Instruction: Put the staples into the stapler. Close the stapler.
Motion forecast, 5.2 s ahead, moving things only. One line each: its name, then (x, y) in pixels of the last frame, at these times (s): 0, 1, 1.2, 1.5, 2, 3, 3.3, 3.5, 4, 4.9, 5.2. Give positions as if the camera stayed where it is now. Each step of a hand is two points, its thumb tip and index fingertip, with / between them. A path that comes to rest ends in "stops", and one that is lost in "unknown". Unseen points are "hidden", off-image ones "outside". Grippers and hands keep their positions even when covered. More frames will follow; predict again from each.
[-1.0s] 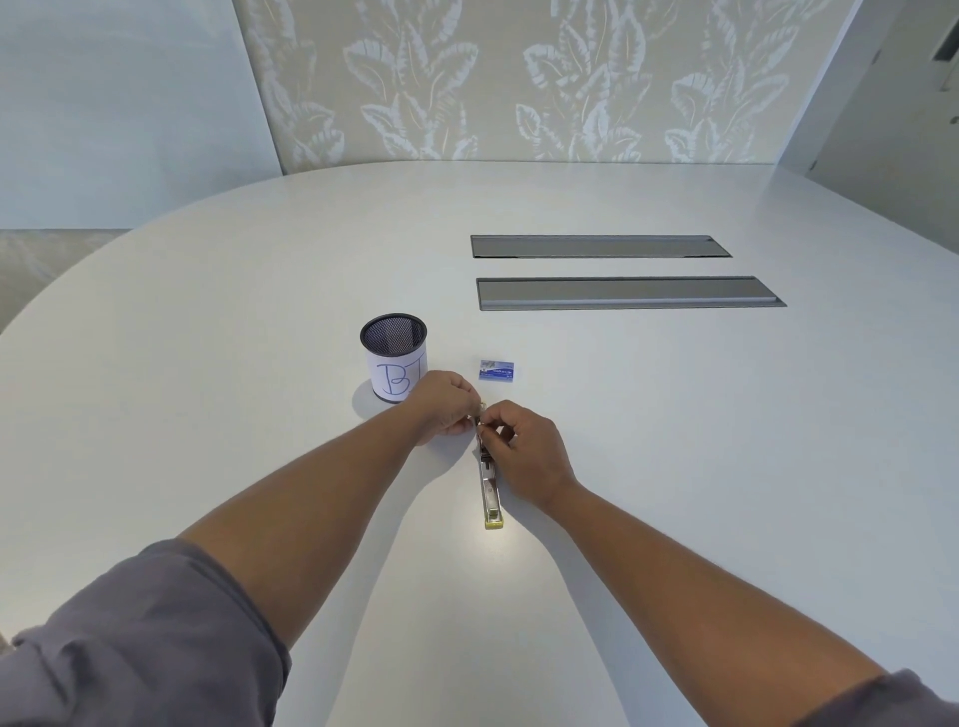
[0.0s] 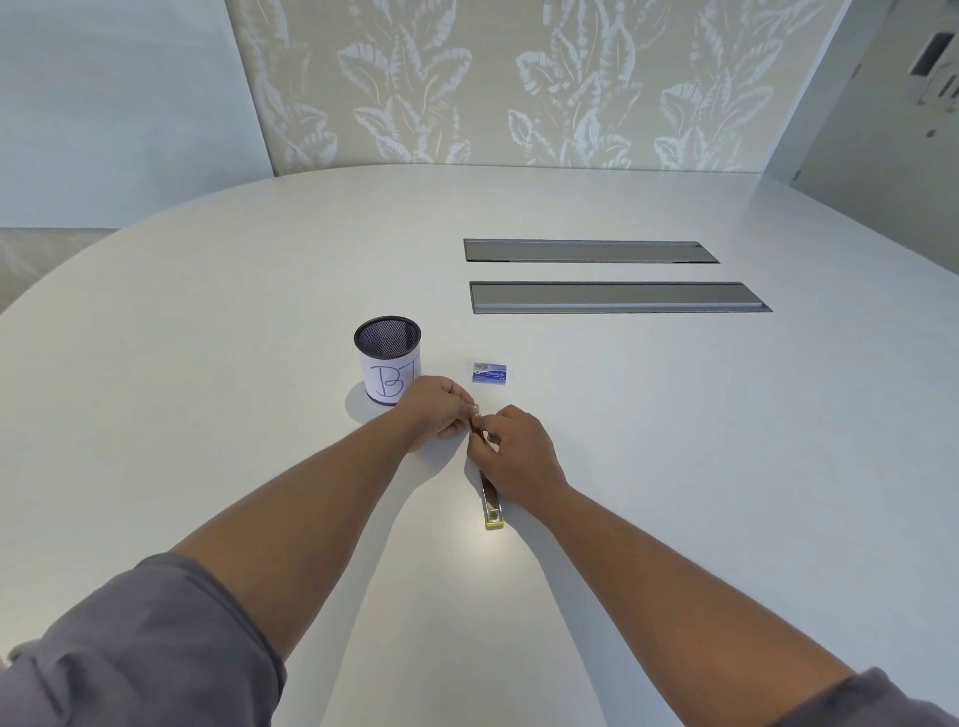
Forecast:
yellow and silver stapler: (485, 474) (488, 457) (487, 456) (484, 451) (486, 416) (486, 417) (484, 415) (483, 418) (484, 417) (477, 421) (477, 422)
left hand: (474, 415)/(472, 407) (482, 422)/(477, 410) (480, 423)/(473, 409) (485, 421)/(473, 409) (478, 423)/(474, 412) (471, 373)/(470, 404) (485, 397)/(473, 409) (474, 418)/(469, 405) (477, 407)/(484, 393) (465, 375)/(457, 411) (466, 377)/(457, 412)
right hand: (476, 435)/(470, 426) (472, 450)/(497, 390) (467, 479)/(488, 397) (479, 493)/(497, 405) (493, 417)/(502, 403) (505, 433)/(505, 434) (505, 426)/(501, 427) (500, 427)/(494, 414) (479, 431)/(487, 434) (466, 427)/(492, 436) (468, 428)/(494, 436)

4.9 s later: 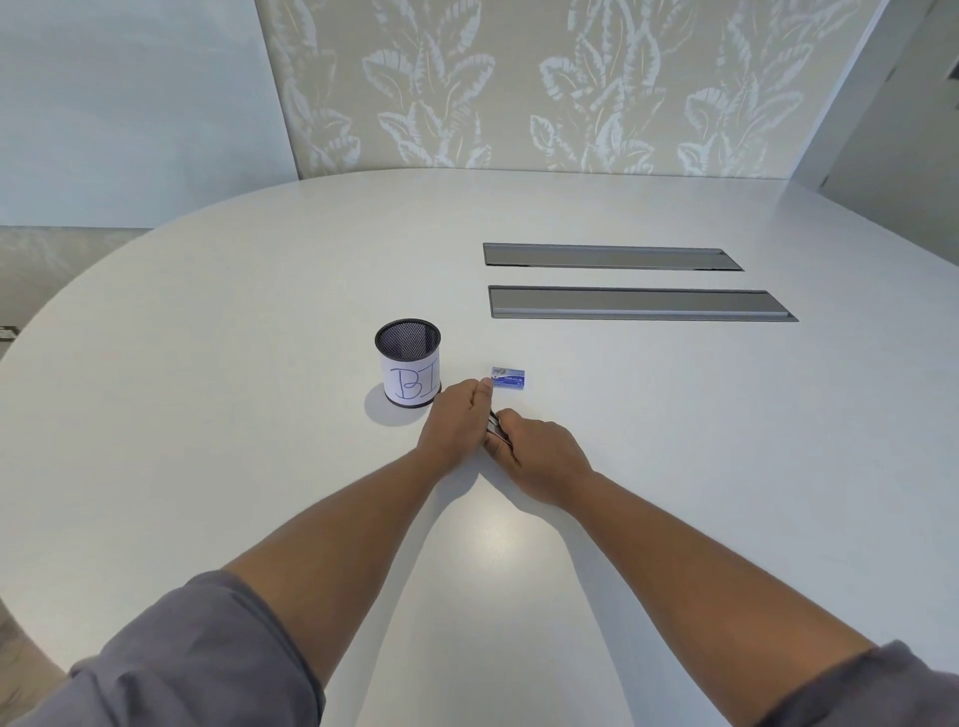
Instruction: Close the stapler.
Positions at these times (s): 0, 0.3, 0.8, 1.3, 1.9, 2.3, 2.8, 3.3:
yellow and silver stapler: (494, 426) (495, 427) (494, 427) (496, 426) (496, 418) (491, 434) (489, 444) (493, 445)
left hand: (484, 380)/(475, 415) (485, 381)/(475, 416) (483, 381)/(473, 416) (480, 380)/(482, 415) (474, 438)/(482, 398) (472, 457)/(482, 424) (470, 463)/(478, 435) (469, 463)/(475, 445)
right hand: (484, 431)/(510, 441) (485, 432)/(511, 441) (486, 432)/(509, 440) (486, 431)/(508, 428) (502, 428)/(506, 408) (509, 444)/(506, 416) (522, 448)/(511, 437) (523, 452)/(522, 456)

